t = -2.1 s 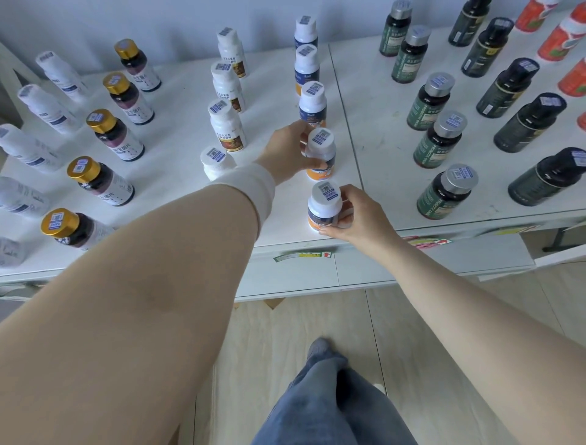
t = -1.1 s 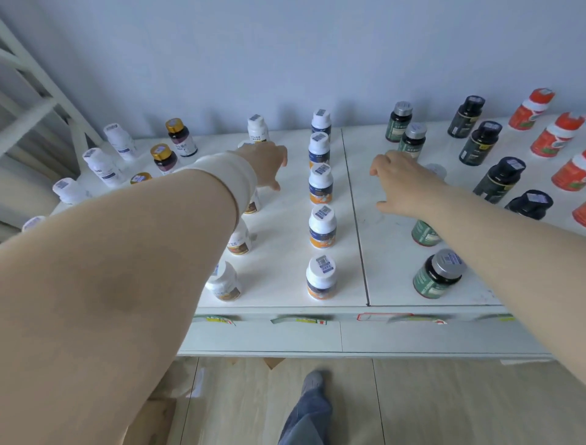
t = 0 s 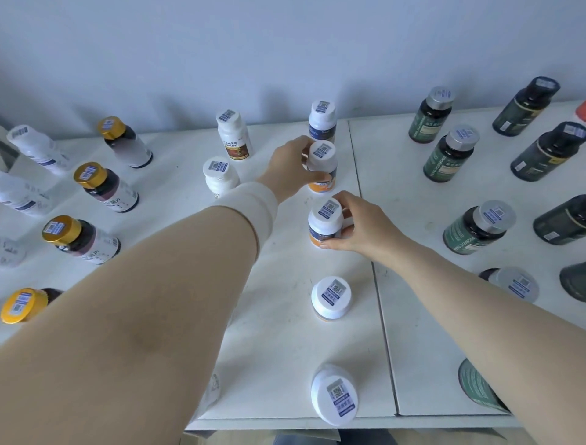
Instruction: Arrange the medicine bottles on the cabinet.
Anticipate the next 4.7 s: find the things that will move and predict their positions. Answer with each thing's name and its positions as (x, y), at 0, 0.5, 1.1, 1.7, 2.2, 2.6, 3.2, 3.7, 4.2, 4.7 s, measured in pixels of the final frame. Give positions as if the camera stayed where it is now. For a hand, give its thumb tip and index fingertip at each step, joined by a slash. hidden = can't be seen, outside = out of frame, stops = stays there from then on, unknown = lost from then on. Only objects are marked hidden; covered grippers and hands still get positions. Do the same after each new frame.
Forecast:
green bottle with silver cap: (480, 385) (480, 385) (480, 385) (480, 385) (480, 385) (480, 385) (480, 385) (480, 385) (480, 385) (495, 374)
green bottle with silver cap: (511, 284) (511, 284) (511, 284) (511, 284) (492, 290) (488, 277) stops
green bottle with silver cap: (479, 228) (479, 228) (479, 228) (479, 228) (480, 224) (468, 211) (492, 222) stops
left hand: (325, 177)/(317, 152) (324, 174)/(304, 126) (429, 209)/(420, 158) (462, 244)/(450, 199) (481, 243)/(459, 204) (466, 228)/(446, 195) (452, 251)/(440, 201) (454, 350)/(442, 288) (488, 313)/(455, 252) (490, 296)/(462, 252)
right hand: (316, 242)/(323, 210) (351, 231)/(353, 185) outside (551, 289)/(529, 239) (476, 317)/(483, 268) (472, 298)/(475, 256) (549, 311)/(545, 248) outside (500, 430)/(512, 352) (480, 409)/(491, 357)

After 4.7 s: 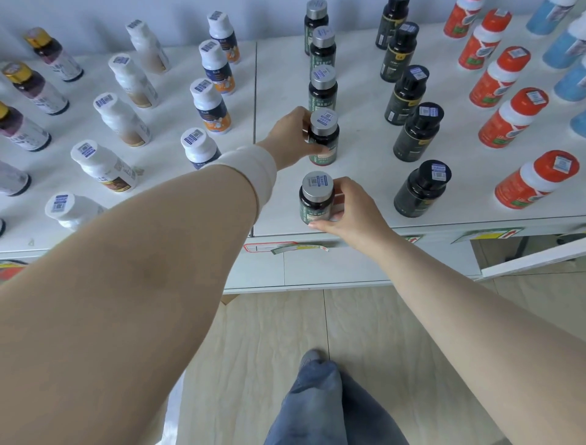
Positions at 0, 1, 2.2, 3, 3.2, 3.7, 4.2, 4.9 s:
green bottle with silver cap: (323, 137) (306, 141) stops
green bottle with silver cap: (322, 89) (322, 89) (316, 90) (306, 96) stops
green bottle with silver cap: (322, 49) (322, 49) (317, 55) (305, 60) (305, 60) (305, 60) (300, 59) (300, 53)
green bottle with silver cap: (316, 22) (316, 22) (316, 22) (316, 22) (316, 22) (318, 25) (301, 24) (300, 25)
left hand: (325, 150)/(312, 122) (254, 127)/(254, 89) (316, 66)/(314, 46) (286, 59)/(283, 27) (295, 30)/(291, 2) (318, 33)/(316, 15) (301, 32)/(298, 16) (287, 7)/outside
right hand: (308, 225)/(322, 192) (362, 149)/(362, 108) (309, 110)/(319, 84) (337, 89)/(341, 49) (329, 74)/(338, 38) (300, 80)/(310, 53) (294, 77)/(303, 54) (398, 54)/(396, 14)

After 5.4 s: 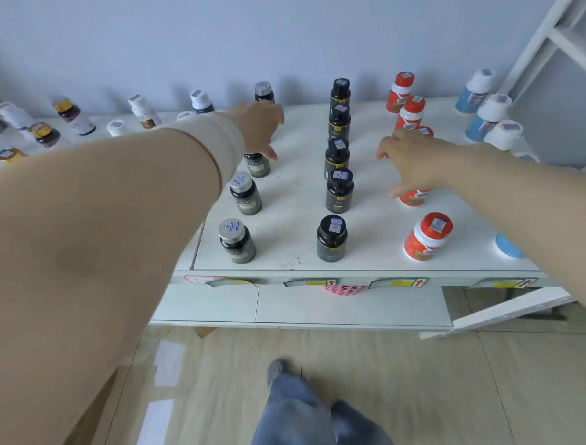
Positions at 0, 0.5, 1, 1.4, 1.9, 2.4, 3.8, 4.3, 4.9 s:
black bottle with black cap: (340, 191) (340, 191) (339, 189) (329, 191) stops
left hand: (277, 158)/(275, 120) (326, 197)/(315, 164) (344, 207)/(331, 182) (333, 205)/(319, 185) (326, 208)/(310, 175) (283, 151)/(293, 127) (333, 127)/(328, 111) (306, 107)/(316, 92) (336, 105)/(337, 88)
right hand: (386, 196)/(375, 152) (342, 265)/(354, 220) (323, 258)/(340, 233) (327, 258)/(337, 232) (341, 253)/(348, 218) (374, 175)/(369, 143) (322, 172)/(331, 150) (368, 141)/(366, 119) (336, 145)/(344, 121)

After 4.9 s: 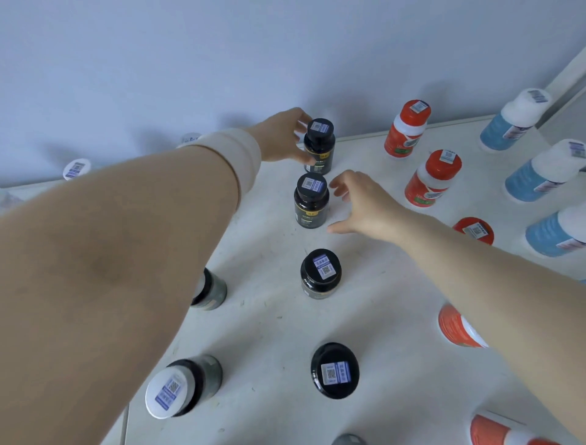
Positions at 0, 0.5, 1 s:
black bottle with black cap: (319, 146) (309, 144) (299, 144)
left hand: (315, 162)/(311, 127) (310, 157)/(305, 132) (299, 167)/(286, 120)
right hand: (324, 229)/(330, 184) (306, 224)/(315, 193) (309, 224)/(317, 188)

